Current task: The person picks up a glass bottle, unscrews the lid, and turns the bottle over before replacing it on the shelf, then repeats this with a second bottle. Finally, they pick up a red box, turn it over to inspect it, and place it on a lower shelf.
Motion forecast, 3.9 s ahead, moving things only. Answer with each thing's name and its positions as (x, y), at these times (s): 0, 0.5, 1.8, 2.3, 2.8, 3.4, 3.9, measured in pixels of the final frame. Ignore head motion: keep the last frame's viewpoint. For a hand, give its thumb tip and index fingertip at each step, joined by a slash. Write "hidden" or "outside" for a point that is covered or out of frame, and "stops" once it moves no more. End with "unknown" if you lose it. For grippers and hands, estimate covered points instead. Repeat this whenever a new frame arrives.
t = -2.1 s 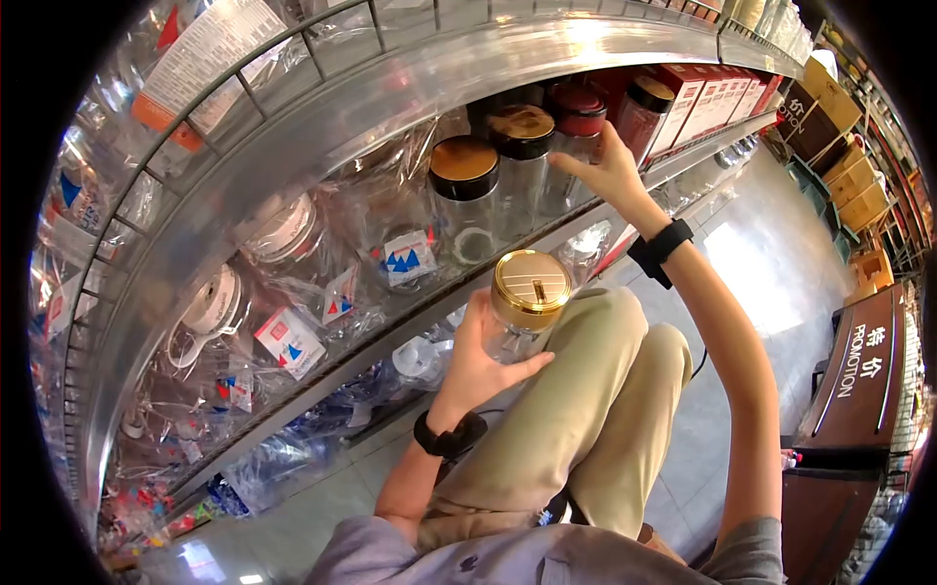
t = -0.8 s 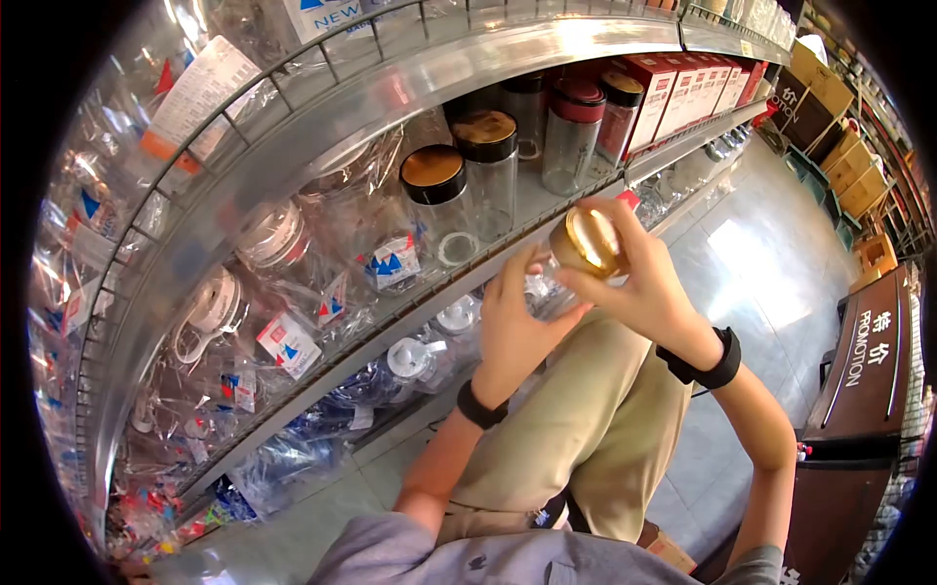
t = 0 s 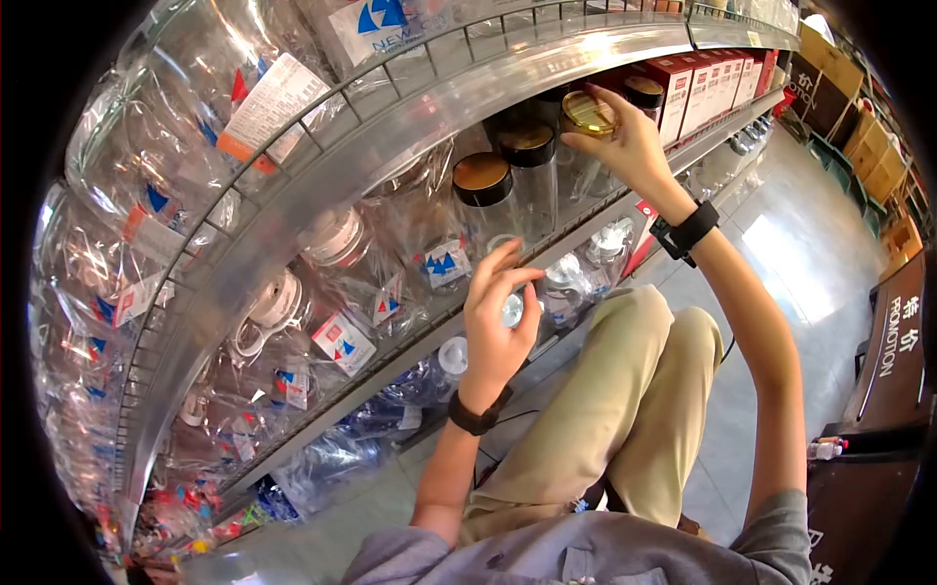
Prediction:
glass bottle with gold lid: (584, 152) (577, 166) (572, 166) (588, 171) stops
glass bottle with red lid: (605, 173) (605, 173) (605, 173) (605, 173) (615, 149) (614, 145) (631, 137)
glass bottle with black, copper-topped lid: (641, 108) (641, 108) (641, 108) (641, 108) (645, 127) (665, 128) (786, 187)
left hand: (529, 286)/(536, 274) (547, 161)/(539, 118) (557, 159)/(500, 116) (571, 149)/(517, 93) (634, 123)/(603, 80) (631, 134)/(599, 79) (651, 115)/(625, 97)
right hand: (571, 138)/(591, 88) (564, 148)/(580, 107) (571, 144)/(584, 113) (666, 106)/(659, 102) (658, 104)/(675, 88) (659, 119)/(681, 96) (811, 167)/(810, 161)

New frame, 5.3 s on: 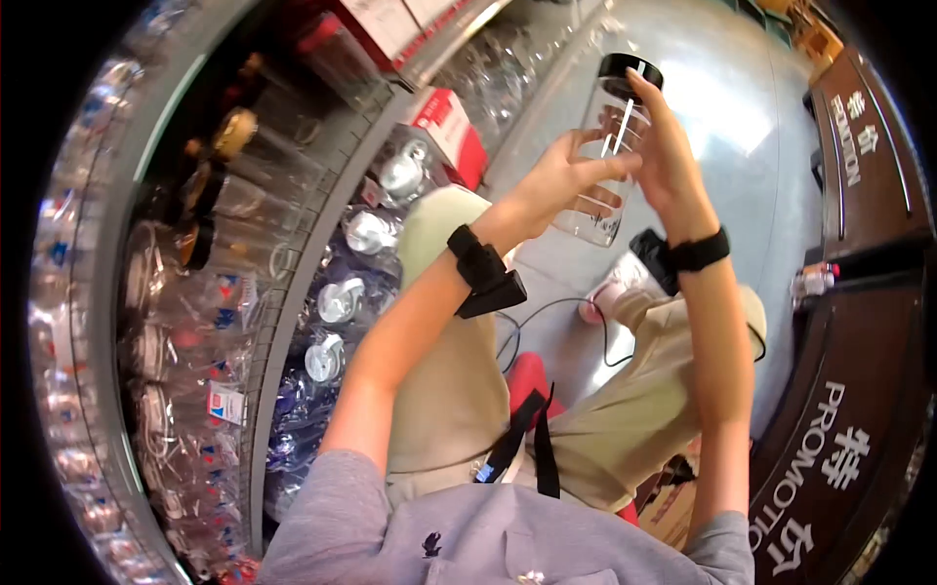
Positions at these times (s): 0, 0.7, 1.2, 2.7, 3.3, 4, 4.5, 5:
glass bottle with black, copper-topped lid: (609, 149) (602, 205) (608, 202) (628, 202) (617, 196) (625, 206) (635, 232) (626, 204)
left hand: (628, 159)/(613, 138) (580, 185)/(594, 158) (596, 203)/(595, 161) (605, 277)/(618, 203) (579, 234)/(590, 169) (597, 281)/(617, 202) (602, 273)/(623, 188) (604, 255)/(605, 166)
right hand: (632, 79)/(614, 92) (612, 157)/(594, 166) (634, 145)/(625, 149) (655, 157)/(647, 130) (646, 149)/(647, 154) (687, 150)/(654, 116) (722, 132)/(642, 122) (749, 131)/(672, 100)

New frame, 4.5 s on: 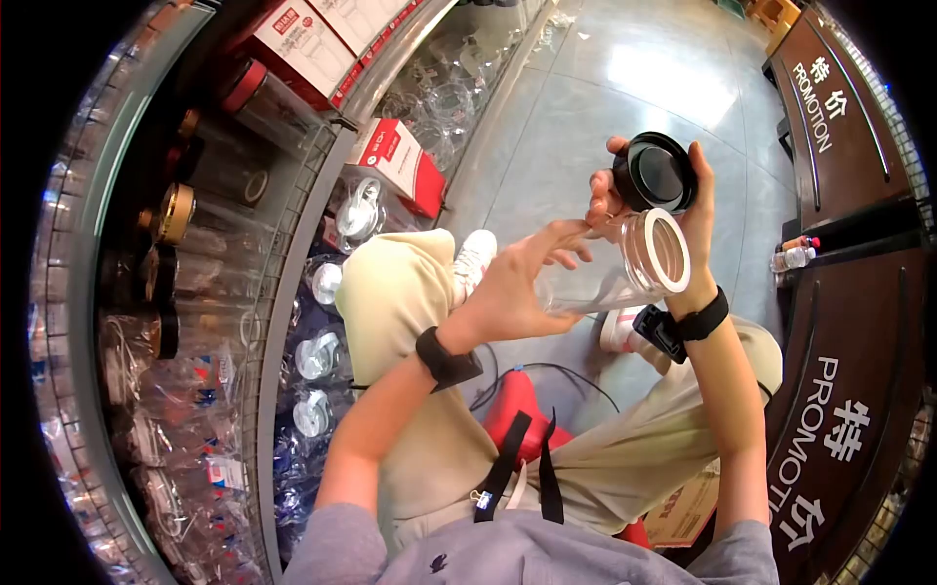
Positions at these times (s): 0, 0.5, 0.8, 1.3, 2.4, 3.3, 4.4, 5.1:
glass bottle with black, copper-topped lid: (608, 263) (597, 234) (599, 225) (593, 227) (584, 230) (589, 259) (585, 261) (583, 233)
left hand: (576, 315)/(590, 222) (577, 296)/(569, 199) (572, 289)/(562, 199) (561, 286)/(555, 202) (562, 295)/(559, 213) (579, 331)/(597, 253) (590, 325)/(590, 256) (586, 297)/(562, 224)
right hand: (698, 146)/(607, 146) (729, 143)/(639, 117) (661, 173)/(629, 124) (608, 206)/(611, 159) (613, 194)/(612, 154) (629, 192)/(604, 150) (631, 166)/(612, 143) (626, 149)/(618, 140)

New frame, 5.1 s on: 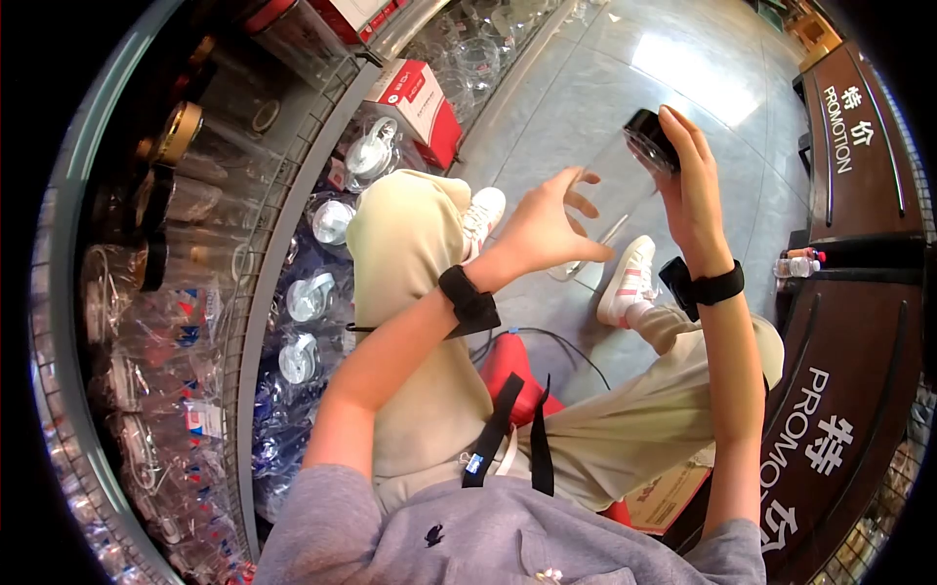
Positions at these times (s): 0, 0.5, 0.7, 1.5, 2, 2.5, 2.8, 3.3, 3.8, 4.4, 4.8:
glass bottle with black, copper-topped lid: (615, 193) (589, 154) (567, 122) (216, 78) (244, 85) (255, 84) (251, 95) stops
left hand: (610, 259)/(591, 182) (598, 224)/(558, 152) (584, 192)/(560, 130) (558, 189)/(575, 190) (580, 208)/(595, 197) (584, 201)/(594, 189) (572, 217)/(584, 199) (601, 279)/(603, 270) (585, 303)/(592, 302) (558, 301)/(559, 288) (588, 321)/(594, 308)
right hand: (669, 119)/(658, 110) (577, 134)/(593, 127) (562, 111)/(576, 104) (199, 101)/(235, 37) (227, 111)/(257, 64) (256, 119)/(267, 68) (285, 120)/(289, 76) (557, 117)/(560, 114) (522, 152)/(528, 143) (515, 175)/(517, 170) (532, 164)/(531, 158)

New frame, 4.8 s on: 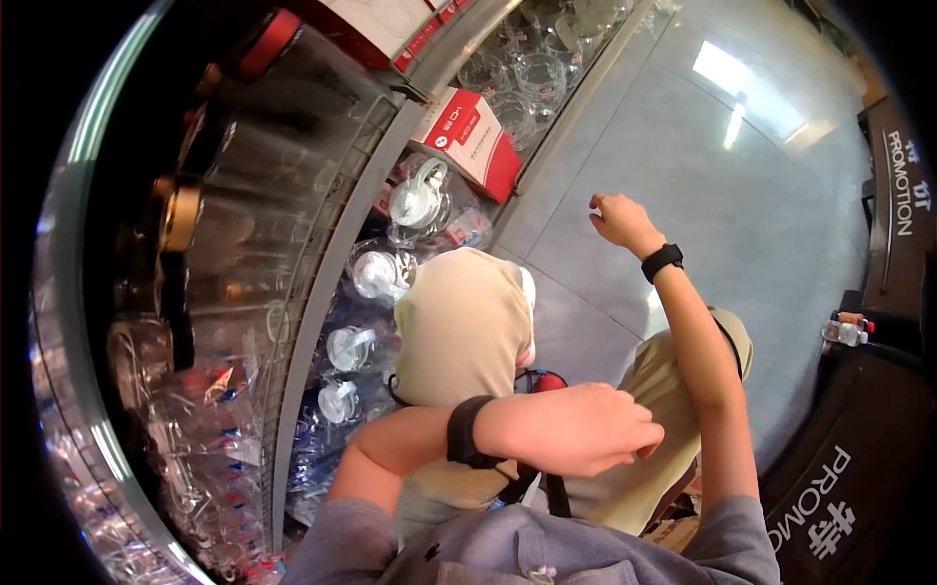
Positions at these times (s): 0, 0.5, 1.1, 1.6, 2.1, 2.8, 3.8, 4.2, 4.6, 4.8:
red and white vacuum cup box: (471, 142) (471, 142) (471, 142) (473, 153) (501, 149) (612, 182) (668, 357) (657, 333) (649, 327) (656, 333)
left hand: (626, 464)/(634, 451) (676, 406)/(692, 373) (435, 209)/(398, 171) (455, 159)/(440, 128) (499, 197)/(461, 139) (594, 249)/(546, 178) (641, 435)/(644, 340) (641, 389)/(640, 311) (644, 367)/(628, 292) (648, 364)/(630, 298)
right hand: (596, 217)/(595, 208) (637, 256)/(637, 238) (507, 203)/(492, 156) (455, 160)/(453, 99) (502, 184)/(542, 105) (633, 211)/(652, 174) (796, 325)/(743, 272) (773, 269)/(714, 231) (754, 261)/(701, 230) (753, 272)/(712, 237)

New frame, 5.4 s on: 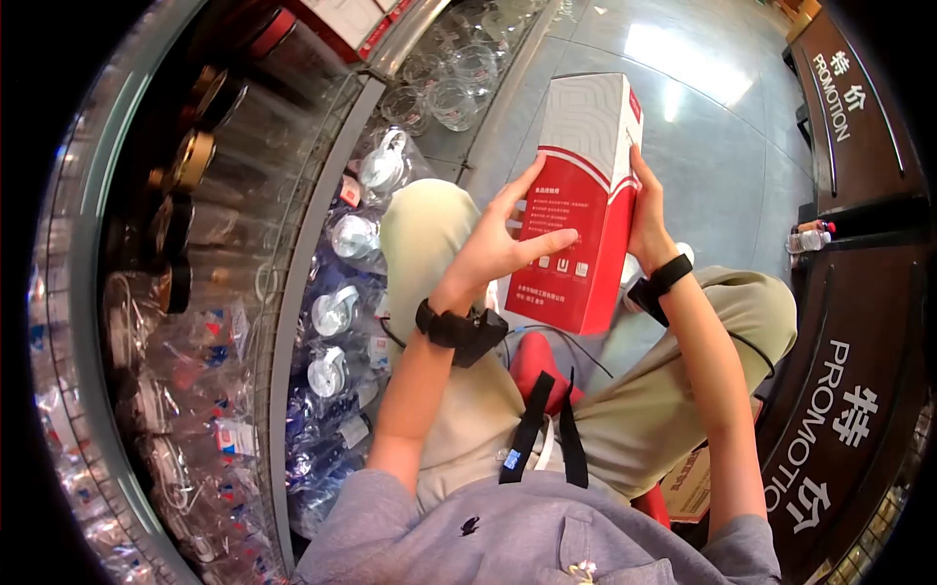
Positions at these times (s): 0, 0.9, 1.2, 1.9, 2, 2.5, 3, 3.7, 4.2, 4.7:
red and white vacuum cup box: (577, 202) (622, 192) (628, 190) (598, 201) (587, 194) (617, 200) (631, 209) (628, 209) (613, 214) (586, 232)
left hand: (570, 238)/(542, 160) (582, 256)/(581, 159) (579, 237)/(589, 153) (577, 267)/(555, 170) (567, 247)/(544, 159) (591, 245)/(578, 161) (598, 242)/(601, 174) (603, 243)/(600, 174) (600, 232)/(587, 174) (574, 200)/(579, 189)
right hand: (633, 146)/(592, 151) (640, 144)/(607, 131) (674, 138)/(636, 121) (657, 146)/(603, 142) (648, 142)/(594, 139) (672, 152)/(624, 139) (652, 159)/(629, 145) (648, 162)/(630, 150) (649, 170)/(615, 165) (616, 182)/(590, 187)

